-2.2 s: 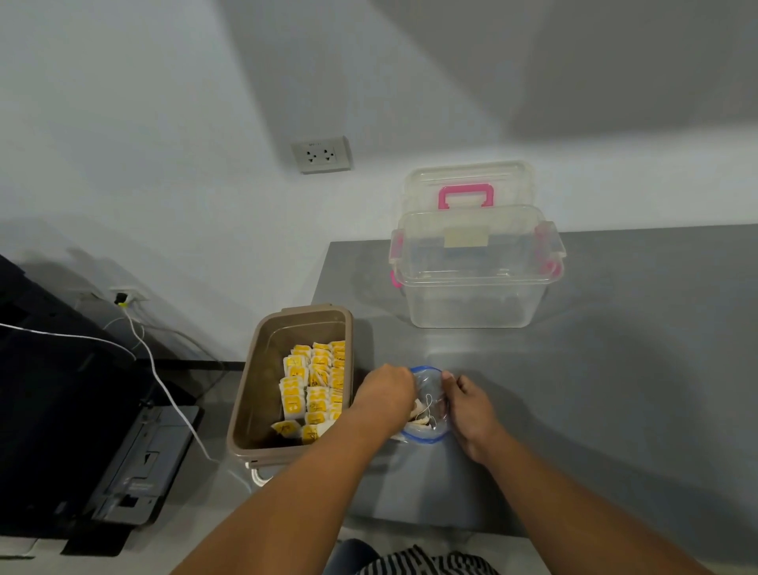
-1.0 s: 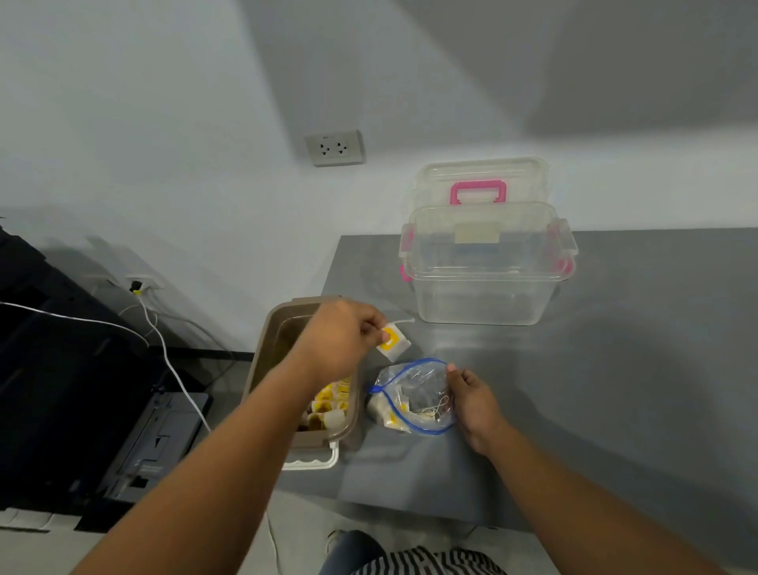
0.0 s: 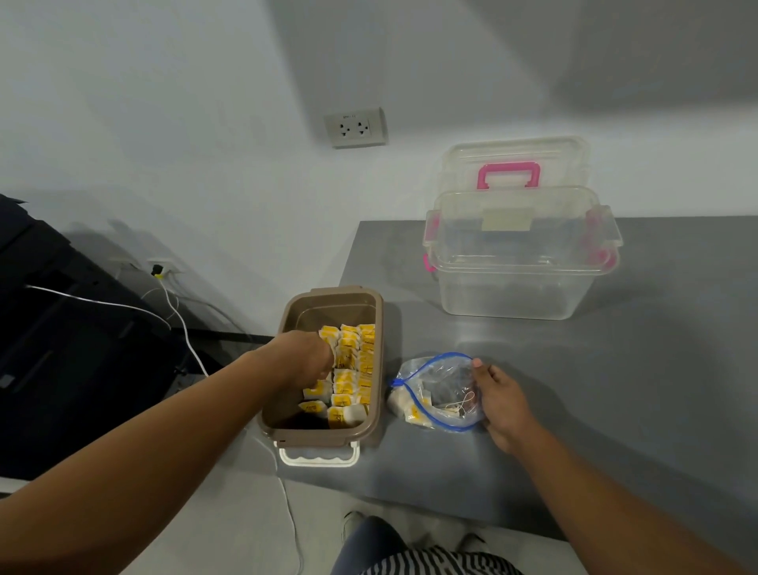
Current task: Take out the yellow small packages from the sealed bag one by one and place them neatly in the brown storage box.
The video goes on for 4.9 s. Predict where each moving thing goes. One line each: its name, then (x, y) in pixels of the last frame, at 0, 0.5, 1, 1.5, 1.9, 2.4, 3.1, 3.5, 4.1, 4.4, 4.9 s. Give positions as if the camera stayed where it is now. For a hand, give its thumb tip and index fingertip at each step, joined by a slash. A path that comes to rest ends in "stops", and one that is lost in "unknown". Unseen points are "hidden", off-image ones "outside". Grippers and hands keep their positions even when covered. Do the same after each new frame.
clear zip bag with blue seal: (438, 392) (439, 391) (438, 391) (440, 393) (460, 399) (466, 409) (466, 396) (448, 413) (432, 413) stops
small yellow and white packet: hidden hidden hidden hidden hidden (459, 424) (460, 393) (447, 369) (322, 364) (309, 413) (316, 407)
left hand: (313, 368)/(314, 373) (313, 373)/(310, 379) (317, 367)/(330, 355) (430, 345)/(433, 342) (439, 398)/(443, 400) (446, 402)/(456, 413) (445, 393)/(457, 379) (448, 364)/(447, 357) (320, 356)/(320, 351) (311, 407)/(315, 401) (312, 397)/(309, 388)
right hand: (474, 362)/(461, 373) (474, 362)/(462, 372) (474, 360)/(462, 372) (476, 362)/(465, 379) (475, 363)/(468, 379) (478, 383)/(490, 382) (482, 397)/(471, 393) (482, 370)/(463, 383) (465, 372)/(453, 387) (468, 374)/(457, 389) (468, 373)/(458, 391)

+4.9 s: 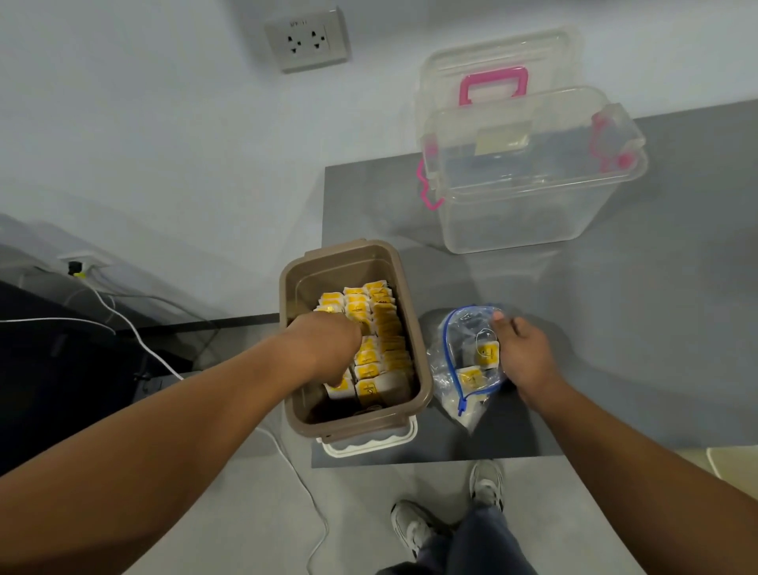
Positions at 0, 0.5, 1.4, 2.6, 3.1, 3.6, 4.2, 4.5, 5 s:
clear zip bag with blue seal: (465, 362) (466, 362) (475, 360) (505, 328) (493, 307) (465, 306) (455, 320) (460, 326) (462, 334)
small yellow and white packet: hidden hidden hidden (498, 304) (512, 291) (391, 274) (329, 365) stops
left hand: (335, 375)/(333, 366) (334, 371)/(334, 359) (473, 313)/(476, 316) (505, 288)/(501, 290) (517, 273)/(508, 273) (389, 267)/(383, 263) (326, 344)/(335, 343) (332, 351)/(341, 346) (335, 348)/(339, 339)
right hand: (496, 312)/(486, 333) (494, 313)/(485, 331) (500, 312)/(483, 330) (504, 290)/(499, 311) (503, 292)/(487, 294) (486, 278)/(478, 281) (475, 293)/(464, 298) (480, 300)/(467, 303) (487, 306)/(479, 317)

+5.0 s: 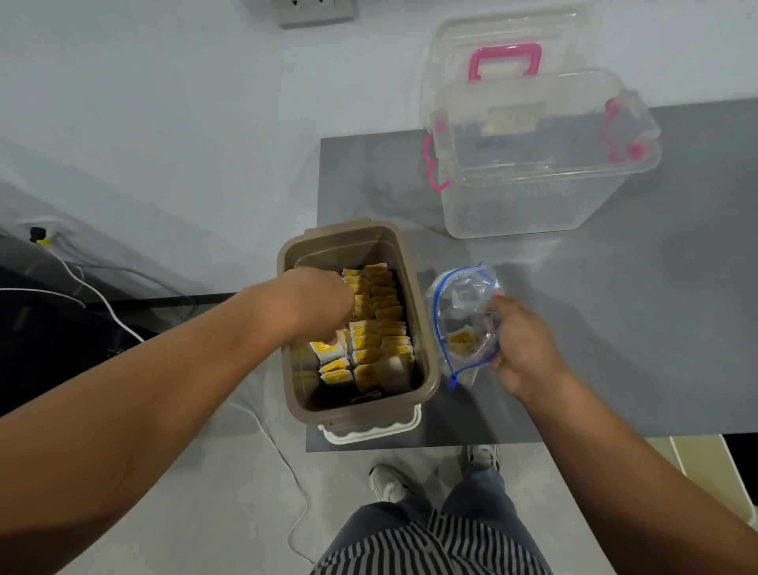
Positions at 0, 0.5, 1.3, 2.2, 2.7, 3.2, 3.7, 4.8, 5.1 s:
clear zip bag with blue seal: (464, 322) (497, 313) (514, 322) (522, 326) (512, 321) (476, 309) (455, 322) (454, 325) (455, 328)
small yellow and white packet: hidden hidden hidden hidden (502, 322) (482, 263) (346, 345) hidden hidden
left hand: (335, 332)/(338, 323) (510, 290)/(519, 283) (502, 330)/(488, 295) (514, 318)/(513, 326) (502, 309)/(503, 306) (473, 258)/(479, 254) (340, 332)/(343, 331) (330, 351)/(332, 349) (331, 355)/(331, 356)
right hand: (491, 295)/(483, 306) (527, 273)/(509, 289) (529, 290)/(524, 308) (528, 302)/(530, 311) (524, 291)/(527, 306) (495, 287)/(489, 297) (470, 296)/(473, 308) (468, 303)/(463, 314) (471, 305)/(466, 317)

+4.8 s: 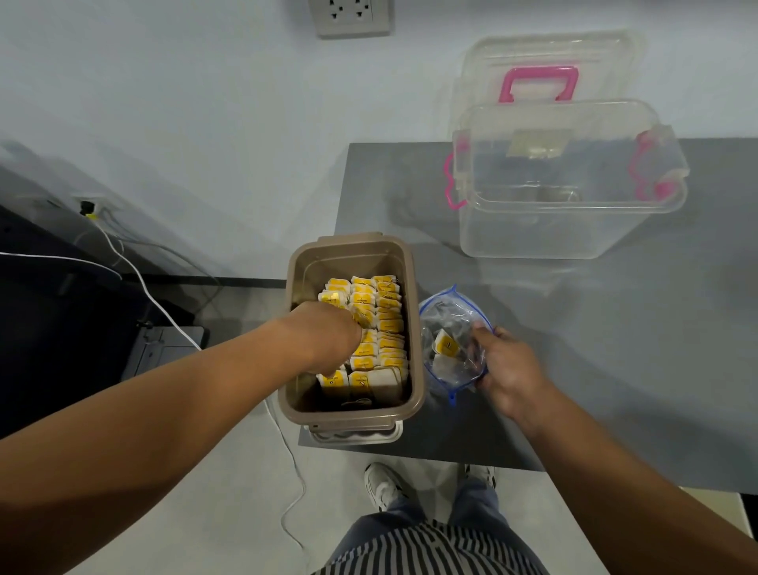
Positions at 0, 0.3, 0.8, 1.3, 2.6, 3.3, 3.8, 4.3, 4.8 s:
clear zip bag with blue seal: (454, 343) (454, 346) (482, 347) (517, 355) (508, 350) (488, 344) (473, 343) (467, 349) (461, 349)
small yellow and white packet: hidden hidden hidden hidden (500, 354) (477, 296) (371, 310) (336, 382) (326, 390)
left hand: (329, 354)/(330, 354) (330, 358)/(328, 360) (497, 313)/(494, 309) (493, 349)/(487, 349) (507, 343)/(512, 335) (478, 290)/(481, 284) (364, 310)/(365, 301) (341, 376)/(344, 372) (329, 383)/(336, 382)
right hand: (471, 322)/(465, 332) (473, 325)/(466, 336) (502, 316)/(496, 328) (528, 329)/(521, 331) (526, 338)/(522, 334) (508, 330)/(507, 326) (498, 325)/(498, 329) (485, 332)/(483, 332) (477, 331)/(475, 330)

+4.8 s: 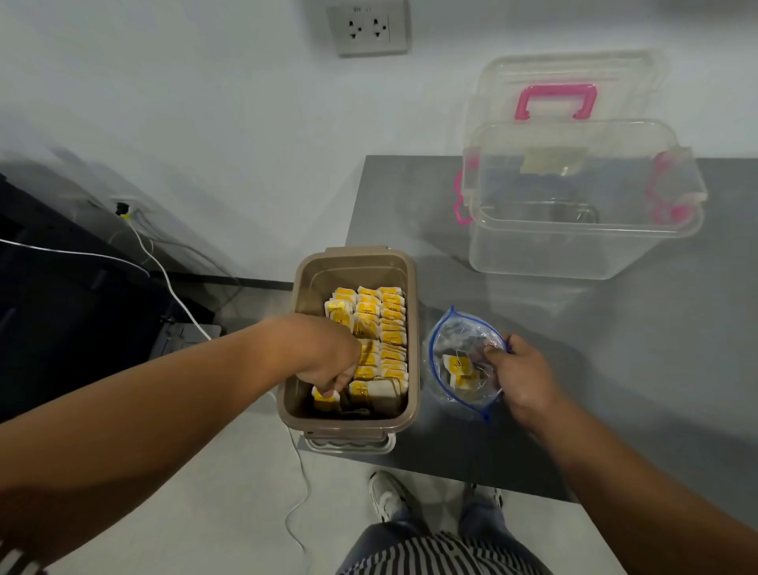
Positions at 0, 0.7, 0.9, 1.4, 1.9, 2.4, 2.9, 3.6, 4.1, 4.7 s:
clear zip bag with blue seal: (463, 364) (461, 365) (463, 365) (479, 368) (499, 379) (497, 377) (495, 375) (473, 353) (471, 361) (474, 359)
small yellow and white packet: hidden hidden hidden hidden hidden (497, 369) (495, 379) (457, 290) (361, 310) (363, 340)
left hand: (329, 390)/(336, 390) (331, 383)/(335, 381) (334, 379)/(338, 378) (488, 347)/(483, 338) (477, 372)/(477, 366) (483, 355)/(489, 354) (490, 354)/(499, 355) (444, 283)/(443, 281) (355, 300)/(358, 301) (360, 335)/(365, 334)
right hand: (480, 347)/(479, 346) (478, 347)/(475, 345) (479, 350)/(476, 347) (494, 351)/(495, 351) (512, 365)/(503, 359) (510, 361)/(502, 357) (509, 358)/(505, 357) (494, 339)/(489, 337) (492, 350)/(487, 348) (495, 348)/(494, 349)

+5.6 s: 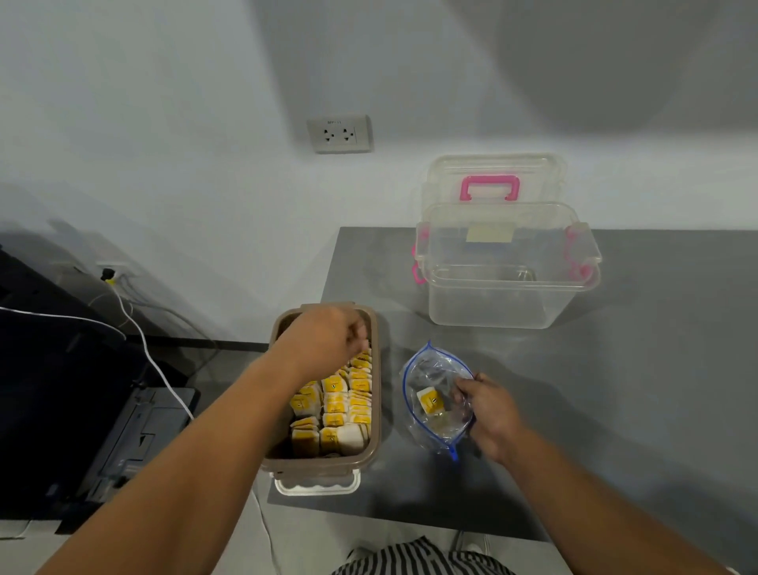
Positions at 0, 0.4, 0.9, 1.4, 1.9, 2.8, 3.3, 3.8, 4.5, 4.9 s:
clear zip bag with blue seal: (436, 398) (458, 405) (460, 419) (461, 418) (465, 410) (437, 401) (433, 404) (434, 406) (433, 402) (450, 387)
small yellow and white packet: (431, 401) (448, 411) (455, 417) (455, 415) (457, 397) (382, 358) (322, 410) (331, 420) (344, 434) hidden
left hand: (365, 340)/(363, 341) (450, 379)/(457, 383) (444, 409)/(437, 397) (451, 413)/(440, 409) (453, 394)/(452, 401) (384, 359)/(384, 353) (333, 406)/(340, 398) (346, 424)/(337, 425) (356, 368)/(360, 365) (445, 369)/(452, 367)
right hand: (453, 387)/(452, 387) (465, 393)/(465, 388) (474, 403)/(472, 404) (474, 406)/(469, 420) (485, 394)/(480, 395) (463, 381)/(458, 393) (461, 384)/(454, 399) (461, 383)/(455, 394) (463, 383)/(455, 398) (470, 363)/(465, 374)

